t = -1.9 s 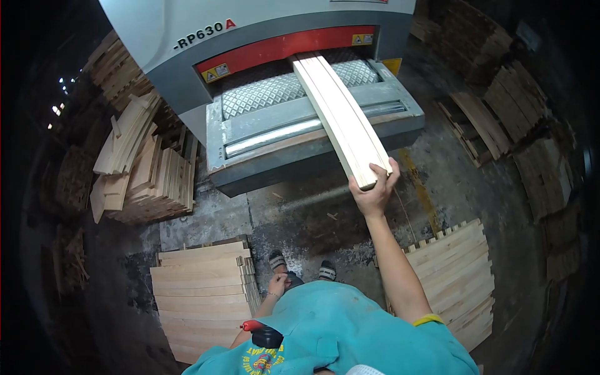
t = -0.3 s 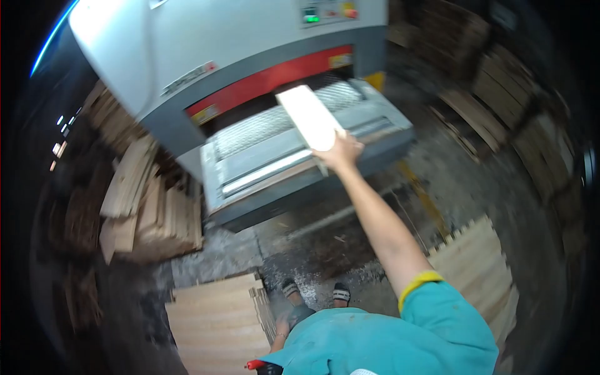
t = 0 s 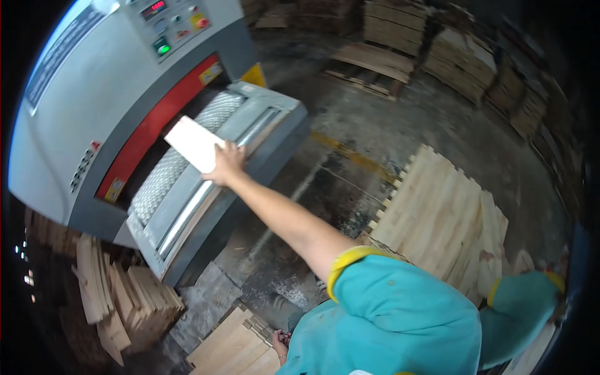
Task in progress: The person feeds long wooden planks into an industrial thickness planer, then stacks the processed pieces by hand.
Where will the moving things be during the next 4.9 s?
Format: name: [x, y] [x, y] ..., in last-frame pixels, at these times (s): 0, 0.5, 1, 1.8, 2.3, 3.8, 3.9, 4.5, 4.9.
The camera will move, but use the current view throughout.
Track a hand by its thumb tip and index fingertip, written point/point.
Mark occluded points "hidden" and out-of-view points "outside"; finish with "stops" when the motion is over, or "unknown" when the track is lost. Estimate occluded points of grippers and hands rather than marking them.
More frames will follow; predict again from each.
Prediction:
bundle of pale curved wooden planks: [195, 145] [193, 139] [182, 145] [175, 153] hidden hidden hidden hidden hidden
bundle of pale curved wooden planks: hidden hidden hidden [205, 357] [205, 357] [228, 342] [231, 342] stops
left hand: [273, 331]/[280, 330] [273, 330]/[280, 329] [280, 332]/[282, 330] [256, 358]/[258, 356] [263, 343]/[262, 349] [263, 331]/[267, 335] stops
right hand: [206, 176]/[218, 145] [200, 169]/[212, 139] [189, 163]/[199, 133] [174, 164]/[177, 143] [215, 339]/[217, 337] [231, 345]/[233, 336] [231, 345]/[233, 336] [235, 339]/[235, 331] [247, 329]/[245, 320]

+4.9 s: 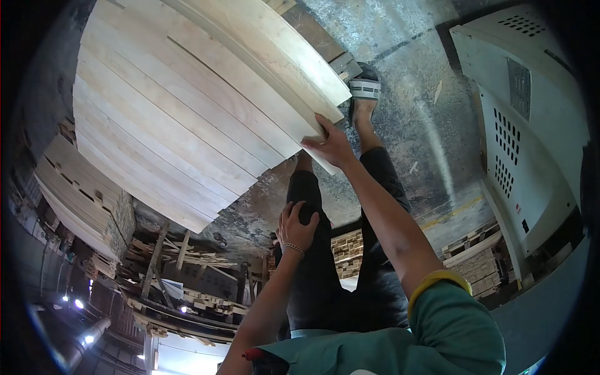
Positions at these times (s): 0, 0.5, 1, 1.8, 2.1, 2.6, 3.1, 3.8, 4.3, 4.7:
bundle of pale curved wooden planks: [258, 66] [238, 55] [217, 101] [301, 357] outside outside outside outside outside outside
left hand: [316, 215]/[302, 202] [324, 222]/[311, 208] [228, 152]/[257, 143] [311, 309]/[339, 315] [359, 373]/outside [411, 359]/[410, 363] [449, 333]/[444, 323] [334, 261]/[325, 247] [272, 280]/[269, 272] [273, 266]/[273, 256]
right hand: [303, 145]/[318, 118] [310, 145]/[329, 126] [305, 226]/[333, 210] [337, 356]/[360, 355] [328, 359]/[348, 362] [331, 372]/[339, 374] outside [435, 372]/[443, 372] outside outside

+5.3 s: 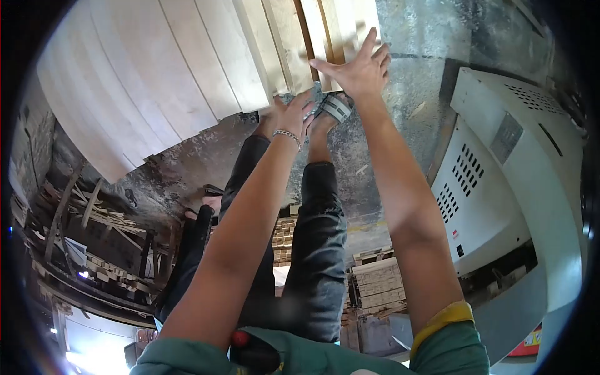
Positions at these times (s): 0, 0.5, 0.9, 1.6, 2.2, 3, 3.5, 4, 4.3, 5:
bundle of pale curved wooden planks: [337, 23] [332, 28] [332, 30] [328, 29] [323, 11] outside outside outside [399, 366] outside
left hand: [306, 92]/[292, 92] [302, 79]/[306, 82] [283, 73]/[283, 79] [317, 80]/[292, 85] [318, 73]/[286, 67] [270, 78]/[280, 82] [292, 84]/[297, 82] [199, 67]/[248, 75] [279, 222]/[363, 200] outside
right hand: [316, 65]/[376, 31] [334, 61]/[384, 36] [331, 59]/[377, 41] [327, 50]/[362, 40] [311, 57]/[356, 44] [302, 66]/[345, 49] [310, 72]/[352, 42] [284, 223]/[340, 157] outside/[382, 368] outside

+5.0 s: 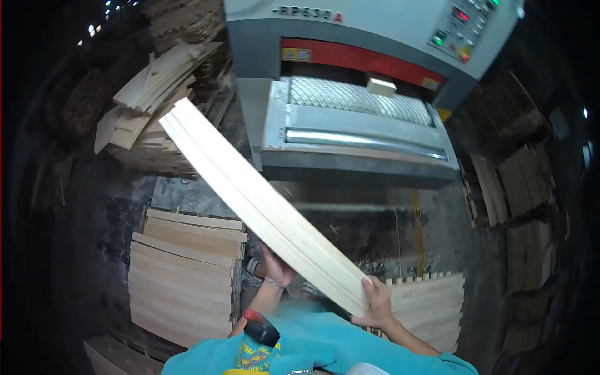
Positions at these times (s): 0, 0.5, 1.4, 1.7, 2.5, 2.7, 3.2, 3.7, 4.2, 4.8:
bundle of pale curved wooden planks: [267, 211] [393, 231] [404, 177] [401, 174] [402, 156] [402, 153] [398, 143] [408, 135] hidden hidden
left hand: [256, 240]/[284, 225] [378, 240]/[400, 248] [398, 235]/[414, 243] [397, 230]/[414, 237] [259, 292]/[253, 296] [255, 297]/[255, 301] [262, 286]/[263, 290] [256, 289]/[244, 292] [249, 277]/[237, 281] [231, 269]/[231, 276]
right hand: [353, 317]/[364, 280] [380, 350]/[412, 327] [403, 262]/[433, 238] [402, 251]/[432, 228] [404, 222]/[431, 201] [405, 215]/[431, 194] [401, 199]/[427, 180] [412, 180]/[421, 168] [206, 234]/[209, 234] [163, 241]/[164, 248]

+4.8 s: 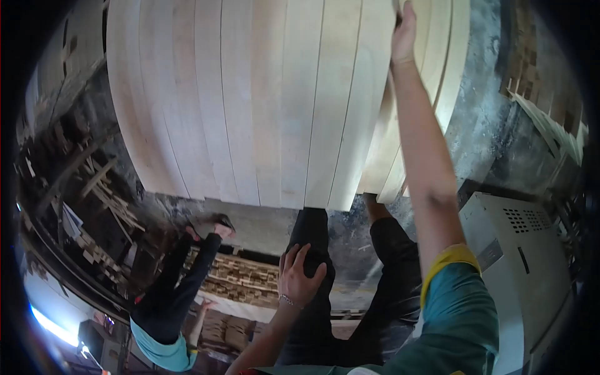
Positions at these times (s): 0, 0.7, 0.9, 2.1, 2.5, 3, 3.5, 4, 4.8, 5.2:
bundle of pale curved wooden planks: [375, 66] [375, 66] [353, 117] [362, 132] [389, 148] [387, 324] outside outside stops
left hand: [323, 266]/[306, 246] [336, 208]/[335, 209] [330, 201]/[337, 194] [335, 205]/[353, 191] [320, 246]/[344, 246] [376, 249]/[392, 244] unknown
right hand: [418, 1]/outside [379, 137]/[376, 113] [360, 139]/[372, 110] [351, 151]/[376, 119] [378, 193]/[397, 153] outside/[384, 355] outside outside outside outside

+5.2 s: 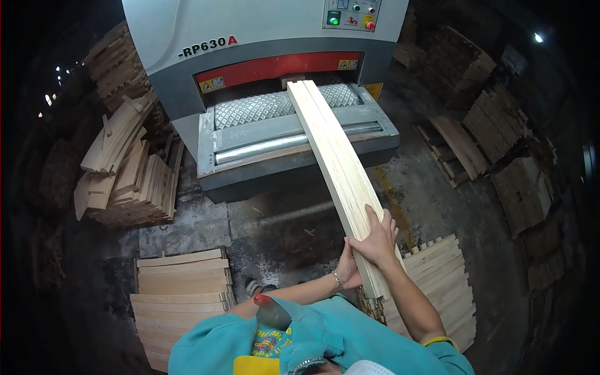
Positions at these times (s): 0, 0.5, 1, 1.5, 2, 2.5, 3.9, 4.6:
bundle of pale curved wooden planks: [343, 178] [341, 168] [337, 159] [334, 156] [336, 143] [332, 136] [317, 121] [307, 115]
left hand: [345, 236]/[379, 240] [337, 216]/[372, 221] [336, 204]/[367, 207] [328, 191]/[358, 194] [332, 173]/[360, 174] [306, 247]/[313, 253] [268, 285]/[272, 286] [264, 288]/[269, 290]
right hand: [351, 241]/[371, 206] [390, 253]/[406, 238] [372, 235]/[380, 227] [348, 232]/[368, 213] [353, 210]/[369, 193] [345, 196]/[372, 174] [328, 159]/[353, 141] [320, 143]/[343, 127]

